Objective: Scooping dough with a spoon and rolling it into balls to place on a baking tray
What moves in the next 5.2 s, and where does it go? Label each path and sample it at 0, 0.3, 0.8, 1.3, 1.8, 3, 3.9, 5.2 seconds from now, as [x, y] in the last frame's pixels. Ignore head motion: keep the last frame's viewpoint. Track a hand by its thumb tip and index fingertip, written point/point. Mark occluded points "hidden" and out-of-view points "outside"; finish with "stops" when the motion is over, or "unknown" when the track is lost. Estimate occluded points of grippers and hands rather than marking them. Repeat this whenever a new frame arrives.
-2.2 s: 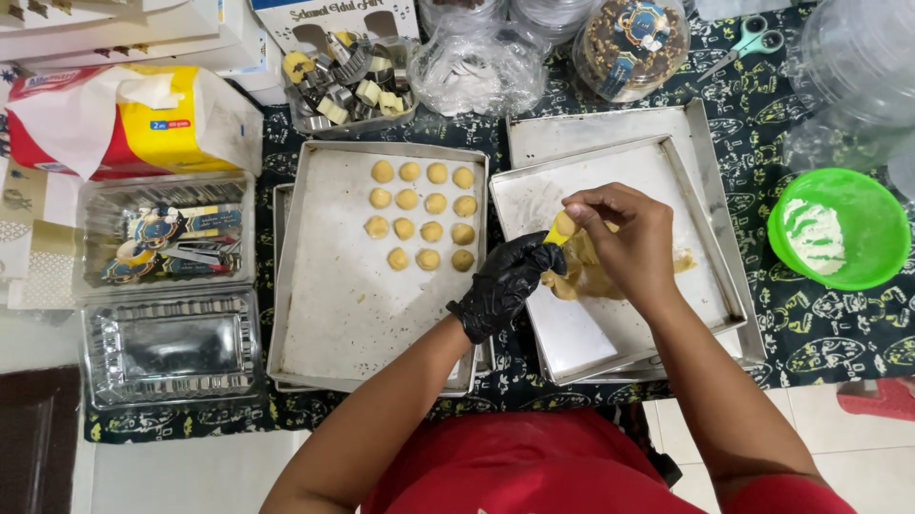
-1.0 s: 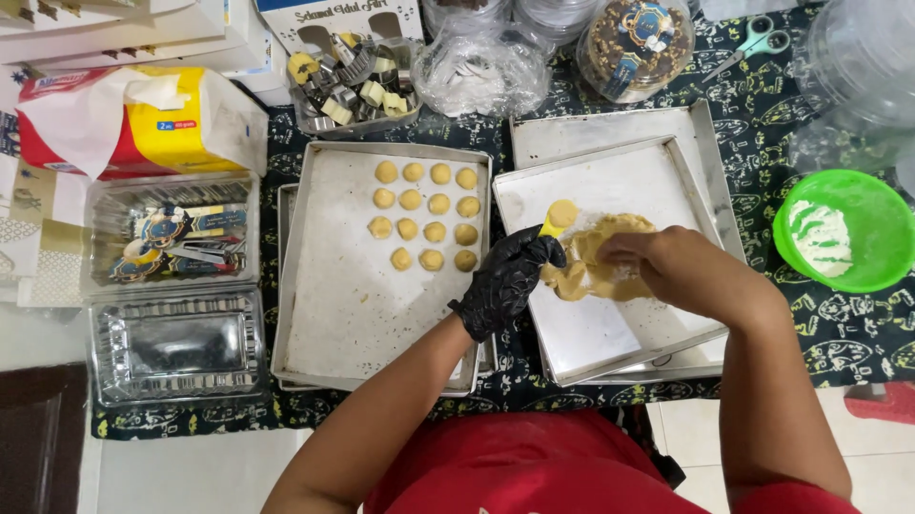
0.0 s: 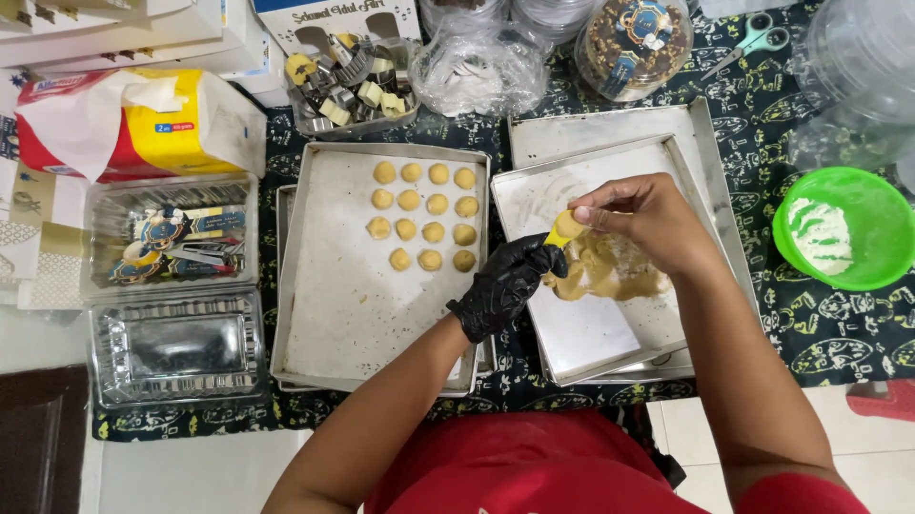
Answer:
yellow measuring spoon: [558, 236] [561, 240] [558, 234] [555, 231] [556, 235] [501, 183] [265, 198] [540, 201]
small dough ball: [569, 224] [573, 230] [568, 221] [565, 218] [568, 223] [586, 180] [373, 264] [372, 261]
left hand: [541, 258]/[560, 261] [542, 256]/[561, 259] [543, 256]/[562, 258] [536, 263]/[554, 252] [530, 241]/[553, 251] [427, 195]/[474, 192] [264, 228]/[316, 222] [451, 209]/[496, 207]
right hand: [573, 220]/[574, 206] [570, 225]/[569, 209] [592, 198]/[579, 193] [638, 228]/[633, 221] [564, 241]/[558, 209] [585, 186]/[583, 161] [384, 273]/[348, 255] [597, 258]/[564, 235]

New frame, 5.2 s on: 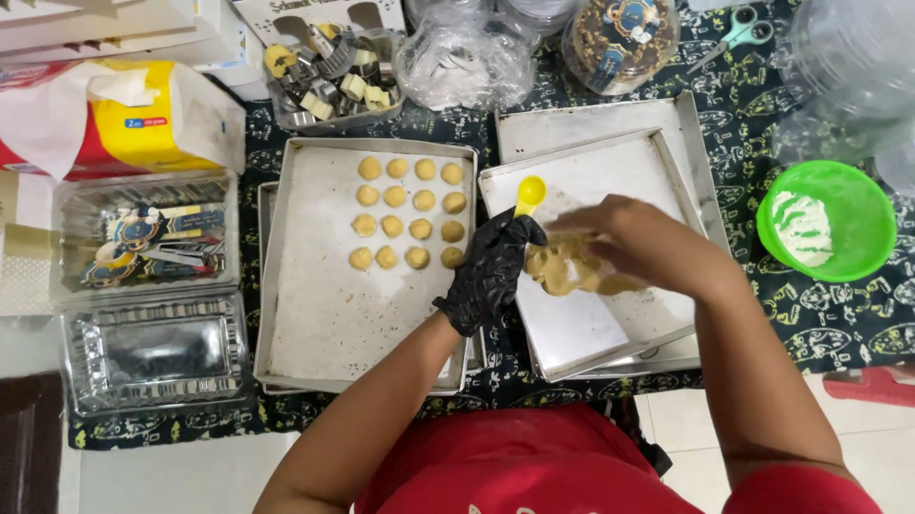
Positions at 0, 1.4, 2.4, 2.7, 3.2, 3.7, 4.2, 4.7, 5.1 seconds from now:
left hand: [439, 205]/[485, 202] [459, 211]/[501, 211] [471, 219]/[507, 221] [477, 222]/[511, 224] [485, 223]/[517, 227] [493, 228]/[522, 233] [503, 233]/[529, 237] [512, 232]/[536, 239] [519, 234]/[541, 241]
right hand: [587, 254]/[554, 231] [626, 227]/[614, 216] [613, 225]/[606, 221] [593, 252]/[567, 240] [583, 270]/[572, 237] [590, 245]/[576, 229] [568, 249]/[562, 245] [571, 258]/[557, 243] [597, 228]/[581, 200]

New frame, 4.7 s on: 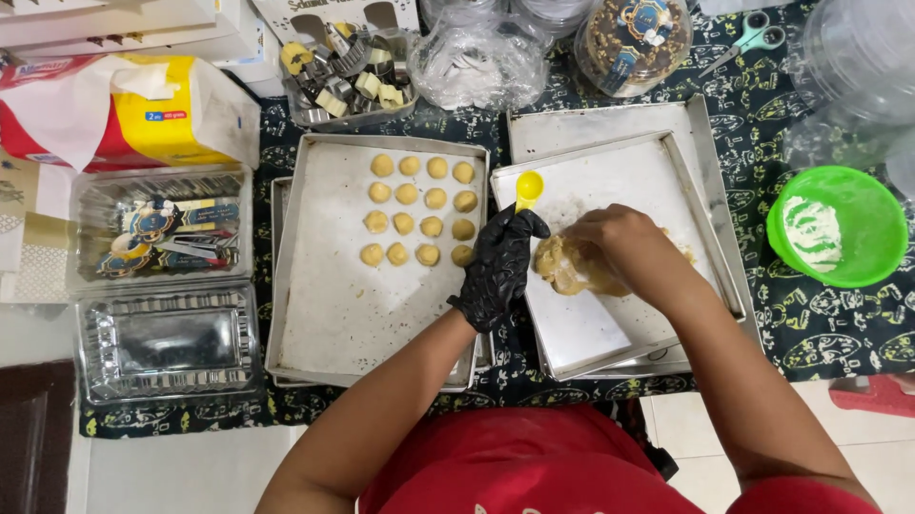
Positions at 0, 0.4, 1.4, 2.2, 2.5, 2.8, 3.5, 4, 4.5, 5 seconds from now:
yellow measuring spoon: [528, 190] [532, 192] [553, 221] stops
small piece of dough: hidden [612, 206] hidden [571, 208] stops
left hand: [526, 230]/[548, 238] [533, 232]/[553, 239] [545, 246]/[563, 252] [542, 247]/[561, 255] [540, 248]/[560, 257] [541, 244]/[561, 254] [542, 246]/[562, 257] [540, 243]/[562, 256] stops
right hand: [583, 257]/[569, 242] [611, 228]/[595, 199] [558, 217]/[558, 214] [582, 210]/[585, 198] [610, 218]/[610, 200] [581, 210]/[587, 195] [588, 208]/[582, 195] [612, 213]/[590, 192] [589, 216]/[586, 193] [578, 202]/[580, 188]

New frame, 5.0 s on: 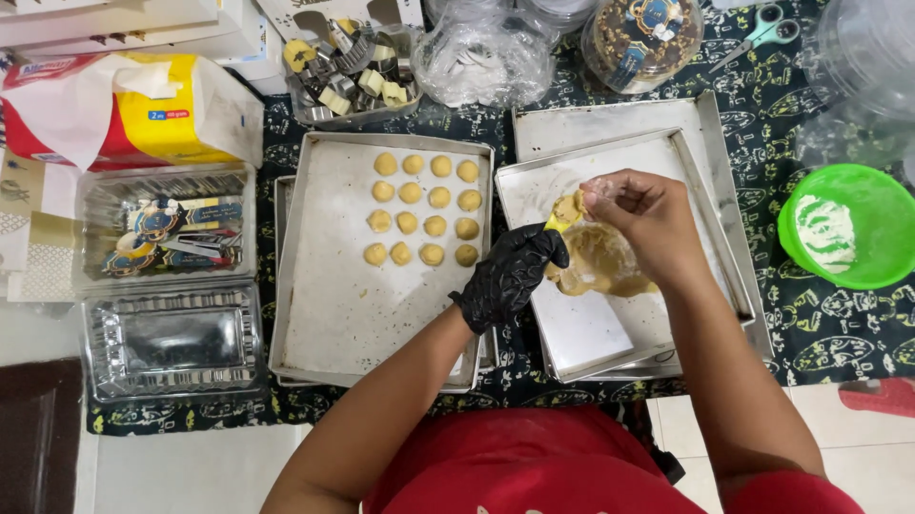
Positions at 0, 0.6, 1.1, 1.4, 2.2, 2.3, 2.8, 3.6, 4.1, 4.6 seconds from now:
left hand: [540, 242]/[564, 257] [536, 238]/[561, 252] [533, 236]/[558, 250] [531, 234]/[556, 248] [526, 228]/[554, 242] [526, 227]/[554, 241] [526, 224]/[555, 238] [518, 224]/[547, 236] [517, 219]/[546, 231] [514, 217]/[545, 229]
right hand: [581, 204]/[583, 189] [578, 217]/[575, 214] [598, 216]/[595, 199] [620, 225]/[619, 204] [579, 230]/[563, 214] [584, 226]/[560, 214] [555, 225]/[554, 205] [578, 209]/[564, 205] [608, 214]/[568, 191] [610, 206]/[574, 178]

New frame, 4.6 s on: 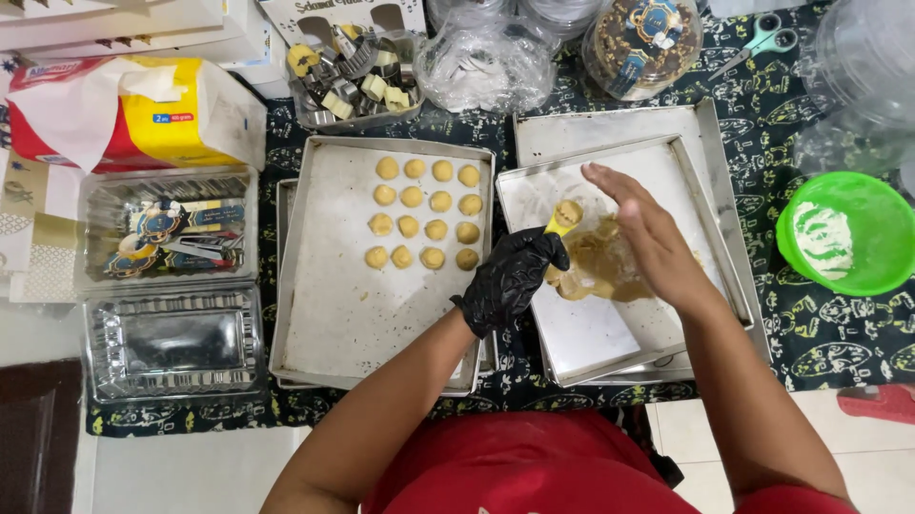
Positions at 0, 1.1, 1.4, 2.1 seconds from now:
right hand: [612, 209]/[577, 181] [570, 222]/[563, 215] [587, 210]/[578, 208] [598, 205]/[562, 196]

